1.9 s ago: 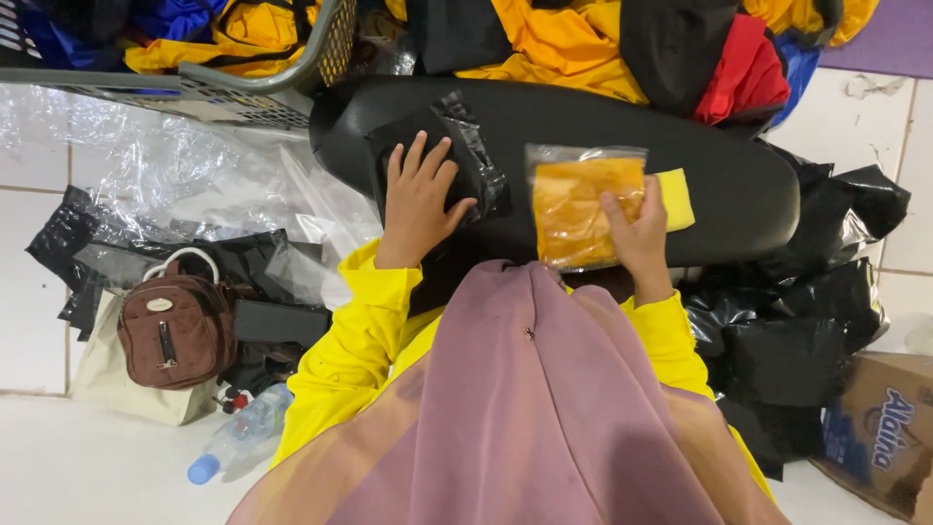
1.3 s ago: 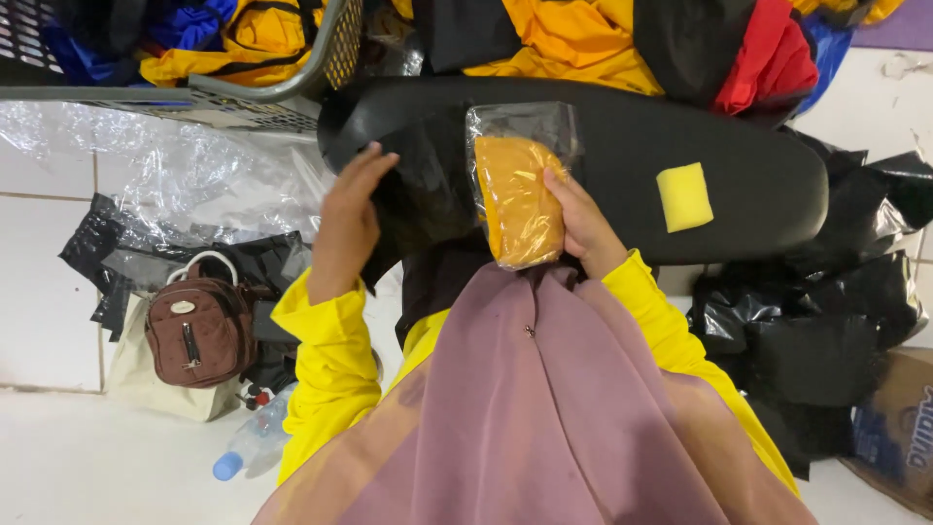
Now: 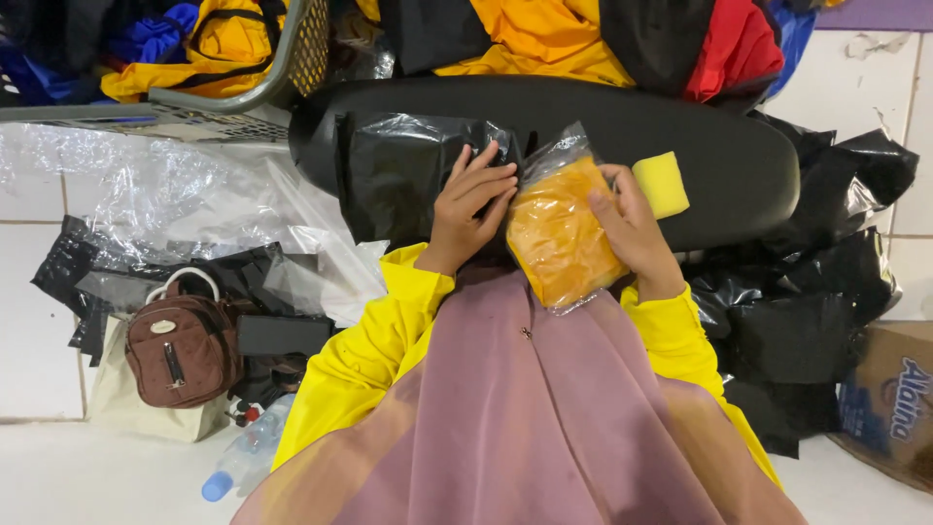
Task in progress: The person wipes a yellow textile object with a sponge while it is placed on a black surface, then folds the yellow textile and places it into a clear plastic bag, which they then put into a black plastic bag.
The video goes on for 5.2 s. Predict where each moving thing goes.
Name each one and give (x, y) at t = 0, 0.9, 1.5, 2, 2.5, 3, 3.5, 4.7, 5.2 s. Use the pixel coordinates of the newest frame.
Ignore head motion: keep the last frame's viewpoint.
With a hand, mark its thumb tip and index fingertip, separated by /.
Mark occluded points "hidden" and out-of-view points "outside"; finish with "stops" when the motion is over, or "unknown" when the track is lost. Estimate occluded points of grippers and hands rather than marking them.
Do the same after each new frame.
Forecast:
yellow textile in clear plastic bag: (563, 229) (544, 241) (534, 247) (542, 249) (542, 257) (556, 250) (551, 229) (514, 212) (489, 228)
black plastic bag: (415, 175) (407, 197) (408, 185) (420, 165) (419, 166) (445, 131) (463, 120) (474, 117) (460, 134)
left hand: (515, 190)/(516, 181) (498, 196)/(502, 180) (507, 207)/(526, 172) (523, 212)/(547, 182) (523, 206)/(541, 175) (557, 219)/(595, 188) (495, 228)/(497, 218) (503, 246)/(499, 227) (507, 248)/(497, 226)
right hand: (582, 192)/(585, 171) (560, 197)/(545, 164) (544, 221)/(521, 205) (551, 219)/(552, 201) (544, 219)/(530, 199) (568, 206)/(587, 211) (569, 280)/(549, 255) (530, 230)/(504, 216) (503, 238)/(478, 225)

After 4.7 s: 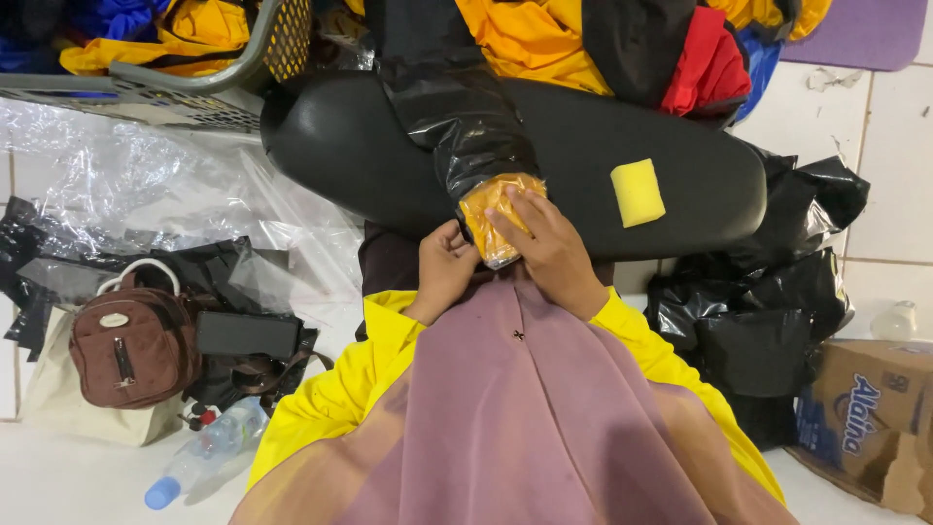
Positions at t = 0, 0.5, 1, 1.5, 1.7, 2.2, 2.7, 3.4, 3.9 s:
yellow textile in clear plastic bag: (496, 211) (470, 227) hidden hidden hidden hidden hidden hidden hidden
black plastic bag: (459, 117) (444, 133) (435, 133) (450, 155) (456, 156) (463, 168) (494, 227) (502, 198) (498, 176)
left hand: (483, 248)/(479, 228) (487, 249)/(478, 227) (492, 247)/(484, 234) (510, 268)/(503, 263) (462, 274)/(447, 272) (441, 198)/(456, 172) (479, 270)/(498, 258) (483, 193)/(470, 169) (487, 177)/(501, 136)
right hand: (510, 230)/(485, 214) (484, 238)/(459, 223) (475, 218)/(476, 225) (506, 208)/(506, 211) (487, 275)/(460, 259) (525, 202)/(505, 183) (550, 313)/(522, 265) (535, 196)/(550, 195) (494, 189)/(505, 142)

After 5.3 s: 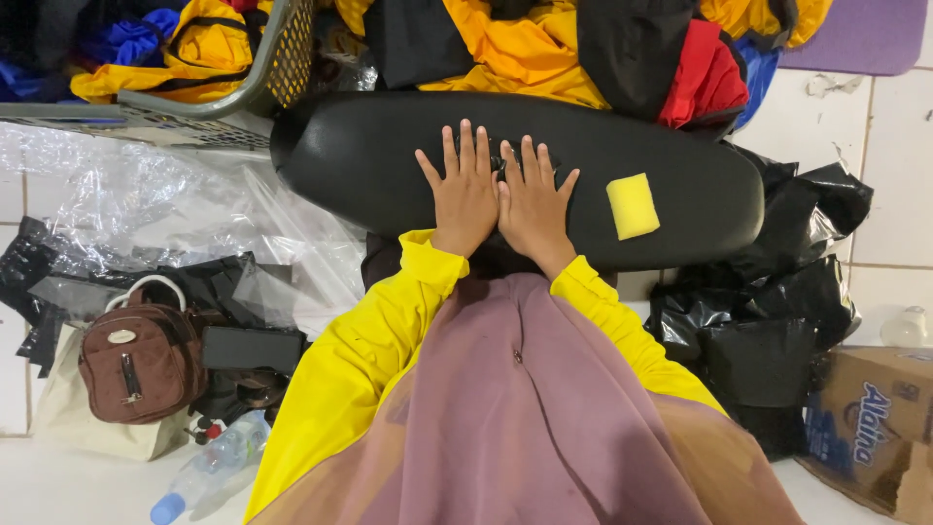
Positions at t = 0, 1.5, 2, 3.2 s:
black plastic bag: (499, 190) (537, 165) (517, 204) (520, 191)
left hand: (495, 172)/(484, 130) (520, 162)/(517, 154) (517, 190)/(515, 152) (509, 185)/(493, 145)
right hand: (502, 182)/(504, 144) (541, 209)/(535, 203) (512, 211)/(525, 163) (511, 210)/(568, 157)

